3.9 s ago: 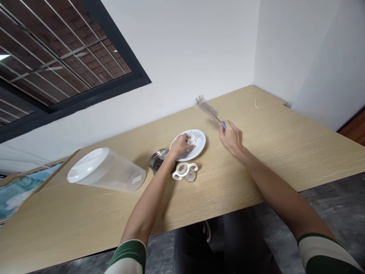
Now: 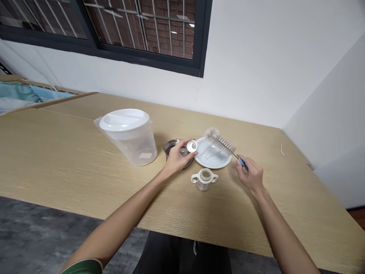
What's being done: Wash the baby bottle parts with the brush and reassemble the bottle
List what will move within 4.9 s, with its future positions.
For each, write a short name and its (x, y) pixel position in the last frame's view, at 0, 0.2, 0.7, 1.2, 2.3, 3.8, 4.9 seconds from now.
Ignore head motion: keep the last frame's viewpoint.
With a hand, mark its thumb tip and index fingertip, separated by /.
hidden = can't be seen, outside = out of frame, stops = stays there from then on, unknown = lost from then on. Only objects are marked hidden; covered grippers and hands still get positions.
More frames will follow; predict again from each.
large bottle brush with blue handle: (228, 148) (221, 152) (223, 151) (223, 151) (221, 153) (221, 153) (227, 150)

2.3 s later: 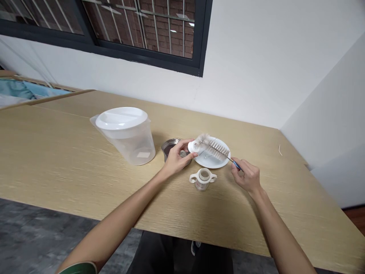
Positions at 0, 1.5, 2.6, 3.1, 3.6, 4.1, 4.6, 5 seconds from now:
large bottle brush with blue handle: (220, 153) (220, 153) (226, 150) (225, 150) (228, 149) (226, 152) stops

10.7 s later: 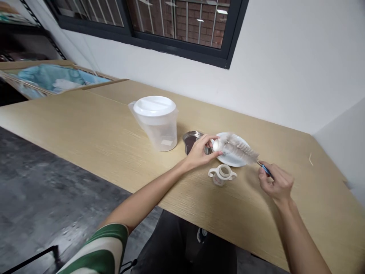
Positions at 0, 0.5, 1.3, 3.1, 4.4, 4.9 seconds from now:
large bottle brush with blue handle: (249, 155) (249, 153) (250, 155) (264, 148) (254, 164) (254, 164)
white bottle screw ring: (217, 145) (218, 144) (217, 144) (196, 152) hidden hidden
thin wire straw brush: hidden hidden hidden (227, 146) (227, 146) (246, 144)
left hand: (222, 153)/(219, 140) (222, 152)/(219, 138) (222, 153)/(216, 138) (200, 145)/(197, 145) (229, 142)/(225, 143) (248, 144)/(246, 146)
right hand: (261, 169)/(259, 164) (260, 167)/(258, 163) (262, 170)/(259, 164) (273, 166)/(271, 161) (264, 160)/(262, 164) (269, 155)/(268, 149)

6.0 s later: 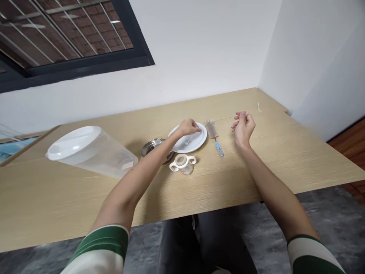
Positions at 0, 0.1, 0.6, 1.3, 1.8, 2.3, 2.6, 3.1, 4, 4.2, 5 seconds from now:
thin wire straw brush: (225, 119) (226, 119) (215, 108) (176, 116) (162, 130) (158, 135) (171, 103) (158, 117) (150, 128) (148, 130) (156, 124)
clear silicone bottle nipple: (187, 141) (187, 139) (161, 126) (142, 139) (133, 144) (133, 148) (140, 138) (139, 141) (135, 145) (140, 142) (143, 143)
left hand: (200, 130)/(197, 130) (198, 129)/(194, 127) (173, 132)/(169, 118) (159, 142)/(155, 127) (156, 146)/(149, 128) (153, 149)/(147, 135) (155, 140)/(150, 130) (152, 146)/(143, 134) (147, 149)/(140, 137) (150, 147)/(144, 137) (151, 147)/(145, 138)
right hand: (244, 109)/(237, 115) (246, 109)/(237, 115) (238, 90)/(231, 102) (170, 94)/(173, 107) (140, 128)/(147, 137) (136, 130)/(140, 137) (157, 69)/(160, 88) (140, 89)/(144, 101) (132, 137)/(128, 145) (134, 121)/(130, 127) (141, 111)/(140, 119)

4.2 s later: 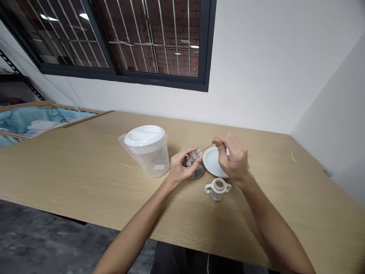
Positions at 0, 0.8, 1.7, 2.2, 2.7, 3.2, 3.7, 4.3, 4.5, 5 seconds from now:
thin wire straw brush: (208, 147) (217, 145) (218, 144) (218, 144) (207, 154) (204, 149) (245, 133) (229, 160) stops
clear silicone bottle nipple: (197, 155) (197, 156) (198, 157) (198, 157) (202, 161) (198, 155) (190, 148) (187, 152) (187, 153) (187, 161)
left hand: (199, 161)/(198, 150) (200, 161)/(197, 151) (200, 162)/(199, 153) (201, 163)/(198, 152) (205, 167)/(203, 155) (201, 163)/(199, 152) (195, 153)/(189, 144) (191, 148)/(188, 148) (190, 149)/(187, 149) (188, 152)/(187, 157)
right hand: (220, 142)/(214, 145) (231, 137)/(224, 141) (236, 133)/(229, 137) (238, 131)/(232, 137) (213, 147)/(208, 150) (207, 149)/(203, 154) (256, 122)/(250, 129) (242, 149)/(240, 152) (241, 151)/(240, 153) (243, 143)/(244, 150)

